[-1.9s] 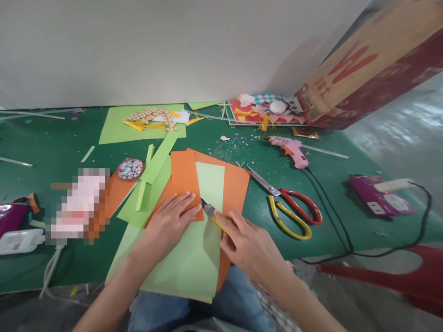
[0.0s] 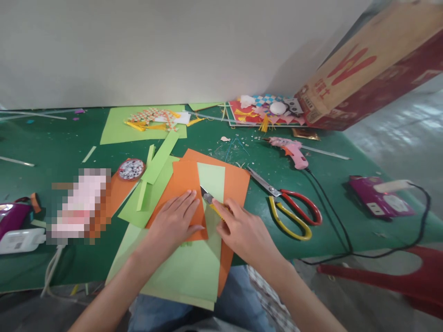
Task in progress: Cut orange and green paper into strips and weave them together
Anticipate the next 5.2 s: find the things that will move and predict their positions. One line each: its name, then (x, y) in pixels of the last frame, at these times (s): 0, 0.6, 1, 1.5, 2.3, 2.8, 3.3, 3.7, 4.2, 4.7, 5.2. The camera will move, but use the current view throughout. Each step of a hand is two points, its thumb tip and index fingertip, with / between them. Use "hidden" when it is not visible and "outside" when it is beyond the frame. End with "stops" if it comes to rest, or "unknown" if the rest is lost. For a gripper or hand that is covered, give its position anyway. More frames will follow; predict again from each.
yellow utility knife: (216, 207) (220, 220) (216, 210) (213, 195) (212, 182) (226, 183) stops
orange paper strip: (189, 200) (190, 212) (191, 212) (191, 212) (191, 213) (192, 212) (191, 215) (192, 183) (182, 191) (182, 199) (183, 204)
left hand: (203, 223)/(198, 200) (208, 222)/(201, 198) (206, 222)/(200, 194) (206, 222)/(200, 195) (206, 210)/(199, 184) (200, 201)/(199, 185) (198, 198)/(200, 186) (160, 188)/(188, 183) (188, 172)/(188, 181) (194, 179)/(195, 190) (200, 193)/(195, 193)
right hand: (227, 219)/(213, 201) (229, 233)/(216, 215) (227, 223)/(213, 205) (222, 208)/(210, 191) (217, 195)/(210, 179) (212, 211)/(206, 195) (207, 245)/(202, 237) (217, 184)/(216, 197) (201, 166)/(183, 164) (187, 175)/(177, 176) (179, 179)/(179, 174)

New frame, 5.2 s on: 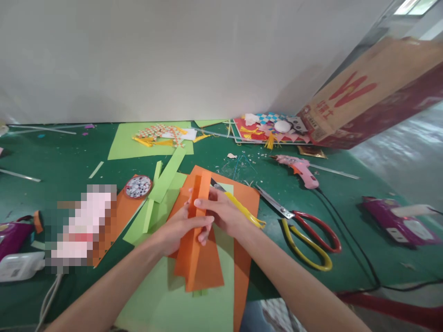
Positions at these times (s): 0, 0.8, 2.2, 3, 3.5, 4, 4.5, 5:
orange paper strip: (197, 229) (194, 237) (193, 244) (193, 244) (193, 244) (195, 240) stops
left hand: (215, 217)/(208, 216) (217, 214)/(213, 223) (214, 212)/(215, 225) (214, 212)/(216, 228) (215, 213)/(216, 229) (217, 217)/(218, 233) (216, 214)/(215, 229) (215, 215)/(216, 228)
right hand: (193, 201)/(191, 194) (193, 204)/(200, 205) (199, 197)/(206, 202) (203, 192)/(207, 198) (200, 196)/(204, 203) (204, 191)/(204, 195) (194, 202)/(200, 209) (195, 199)/(203, 210)

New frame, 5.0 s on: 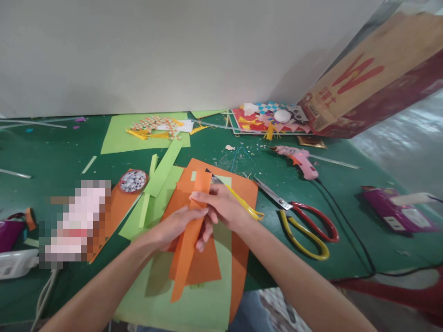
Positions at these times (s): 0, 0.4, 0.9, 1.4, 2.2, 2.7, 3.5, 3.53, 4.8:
orange paper strip: (191, 232) (190, 232) (195, 224) (194, 218) (203, 199) (204, 190) (210, 178) (210, 178) (215, 175)
left hand: (211, 209)/(211, 222) (210, 206)/(211, 220) (212, 211)/(217, 228) (211, 208)/(215, 224) (213, 211)/(216, 230) (212, 211)/(215, 231) (211, 215)/(215, 239) (211, 215)/(215, 239) (215, 216)/(223, 224)
right hand: (190, 193)/(198, 203) (188, 196)/(196, 204) (194, 192)/(198, 197) (191, 195)/(196, 204) (196, 191)/(199, 193) (196, 191)/(198, 195) (201, 186)/(201, 188) (201, 186)/(201, 188) (207, 181)/(211, 187)

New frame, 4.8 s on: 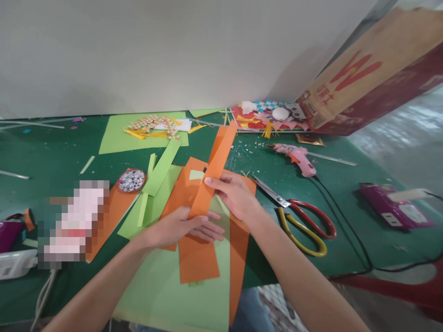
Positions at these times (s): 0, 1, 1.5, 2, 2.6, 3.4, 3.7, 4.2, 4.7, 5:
orange paper strip: (213, 173) (205, 184) (203, 193) (199, 203) (198, 204) (194, 216) (195, 222) (189, 236) stops
left hand: (212, 215)/(221, 222) (206, 199)/(215, 212) (208, 201)/(213, 218) (204, 197)/(210, 215) (204, 199)/(208, 217) (203, 199)/(207, 217) (206, 204)/(209, 221) (203, 196)/(208, 215) stops
right hand: (204, 180)/(209, 185) (199, 185)/(203, 190) (202, 181)/(206, 189) (196, 189)/(199, 201) (196, 188)/(199, 197) (195, 191)/(202, 198) (207, 177)/(211, 183) (198, 187)/(203, 195) stops

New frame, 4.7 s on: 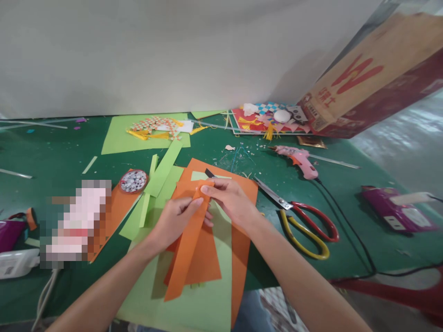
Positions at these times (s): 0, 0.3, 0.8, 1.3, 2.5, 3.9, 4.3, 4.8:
orange paper strip: (189, 236) (189, 236) (190, 237) (190, 236) (188, 239) (188, 235) (186, 230) (184, 225)
left hand: (204, 198)/(209, 218) (205, 198)/(208, 218) (204, 199)/(207, 220) (202, 197)/(204, 218) (193, 194)/(176, 209) (186, 188)/(170, 205) (182, 185)/(167, 202) (179, 184)/(163, 203)
right hand: (200, 188)/(205, 198) (200, 187)/(205, 198) (199, 186)/(206, 197) (203, 181)/(211, 194) (195, 190)/(209, 204) (186, 204)/(207, 214) (181, 210)/(204, 220) (179, 224)/(203, 225)

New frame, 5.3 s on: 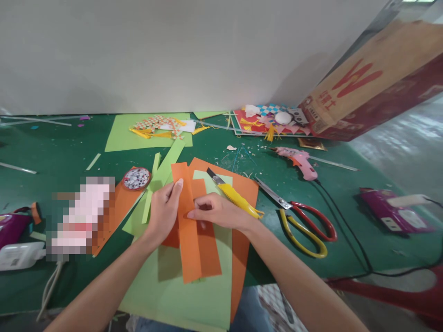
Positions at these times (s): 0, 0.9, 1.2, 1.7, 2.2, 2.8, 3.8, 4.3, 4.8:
orange paper strip: (186, 220) (163, 192) (169, 170) (167, 176) (197, 170) (220, 154) (222, 144) (197, 190) (196, 194)
left hand: (182, 181)/(166, 198) (149, 163)/(140, 188) (149, 163)/(149, 182) (157, 164)/(156, 178) (190, 180)/(191, 195) (205, 200)/(195, 212) (200, 195)/(200, 210) (184, 212)/(181, 234) (172, 230)/(176, 240)
right hand: (182, 217)/(206, 219) (188, 228)/(201, 232) (213, 178)/(216, 186) (208, 193)/(210, 198) (193, 202)/(200, 207) (202, 185)/(209, 192) (198, 190)/(207, 198) (209, 179)/(213, 192) (190, 217)/(189, 218)

